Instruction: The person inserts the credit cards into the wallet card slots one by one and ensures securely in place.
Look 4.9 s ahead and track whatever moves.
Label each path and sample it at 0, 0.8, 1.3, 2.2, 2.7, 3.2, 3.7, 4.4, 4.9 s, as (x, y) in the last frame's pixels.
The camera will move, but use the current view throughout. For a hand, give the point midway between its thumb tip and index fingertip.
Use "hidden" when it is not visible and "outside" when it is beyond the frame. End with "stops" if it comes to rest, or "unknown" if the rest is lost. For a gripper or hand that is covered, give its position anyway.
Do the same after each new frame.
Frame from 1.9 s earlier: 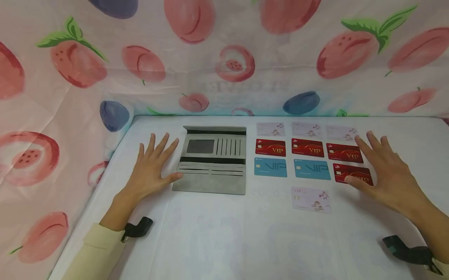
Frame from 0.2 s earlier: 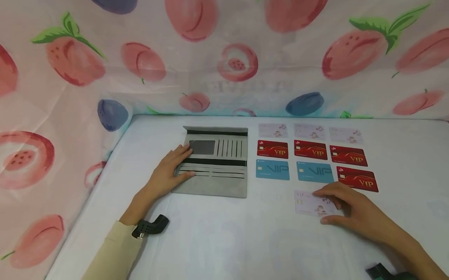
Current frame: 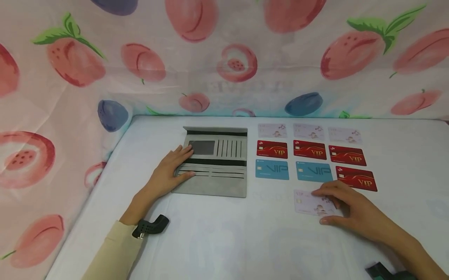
pale pink illustrated card: (314, 203) (317, 203) (314, 200) (277, 162) (252, 150) (239, 145) (234, 145) (231, 148) (228, 148)
right hand: (315, 208) (314, 204) (314, 197) (287, 161) (263, 148) (249, 142) (243, 141) stops

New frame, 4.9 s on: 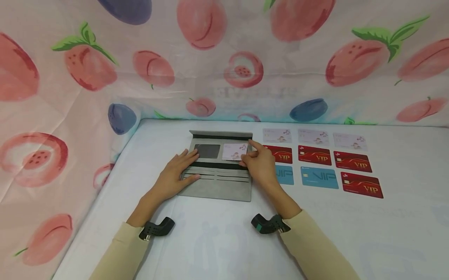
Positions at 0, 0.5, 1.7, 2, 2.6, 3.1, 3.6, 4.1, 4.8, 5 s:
pale pink illustrated card: (234, 152) (229, 152) (220, 152) (219, 151) (216, 151) stops
right hand: (247, 148) (241, 151) (235, 150) (233, 150) (229, 149) stops

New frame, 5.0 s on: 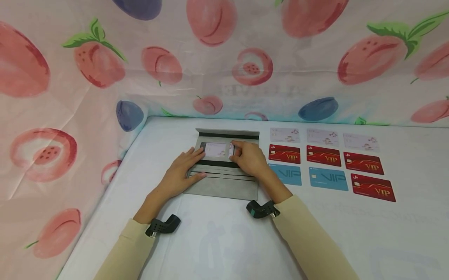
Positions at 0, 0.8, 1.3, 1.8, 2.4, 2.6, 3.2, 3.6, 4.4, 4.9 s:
right hand: (232, 149) (239, 146) (285, 142) (297, 146) (297, 153) (296, 153) (296, 154) (296, 155) (296, 153) (295, 144)

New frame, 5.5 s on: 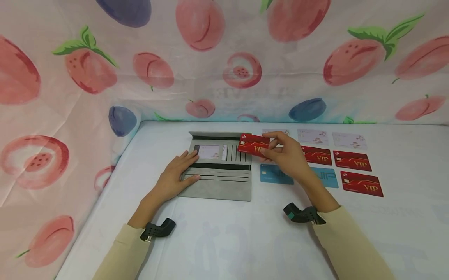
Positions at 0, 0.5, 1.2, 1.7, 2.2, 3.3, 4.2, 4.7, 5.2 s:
red VIP card: (254, 145) (244, 148) (241, 154) (241, 154) (240, 154) (235, 153) (232, 152) stops
right hand: (263, 143) (250, 146) (247, 152) (246, 150) (246, 150) (244, 148) (240, 150) (238, 150) (235, 150)

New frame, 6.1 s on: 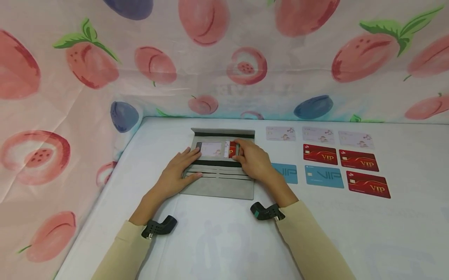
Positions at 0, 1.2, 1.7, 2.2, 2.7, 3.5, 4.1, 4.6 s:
right hand: (234, 149) (231, 149) (232, 149) (232, 150) (232, 150) (254, 146) (288, 154) (301, 166)

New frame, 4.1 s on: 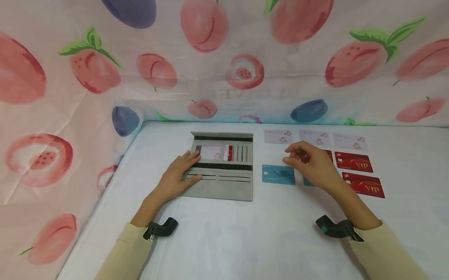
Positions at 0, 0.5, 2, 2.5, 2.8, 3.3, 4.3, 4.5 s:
blue VIP card: (279, 174) (279, 174) (280, 174) (281, 174) (281, 173) (282, 166) (264, 144) (259, 143)
right hand: (286, 156) (298, 167) (291, 174) (293, 174) (293, 172) (292, 165) (274, 144) (268, 142)

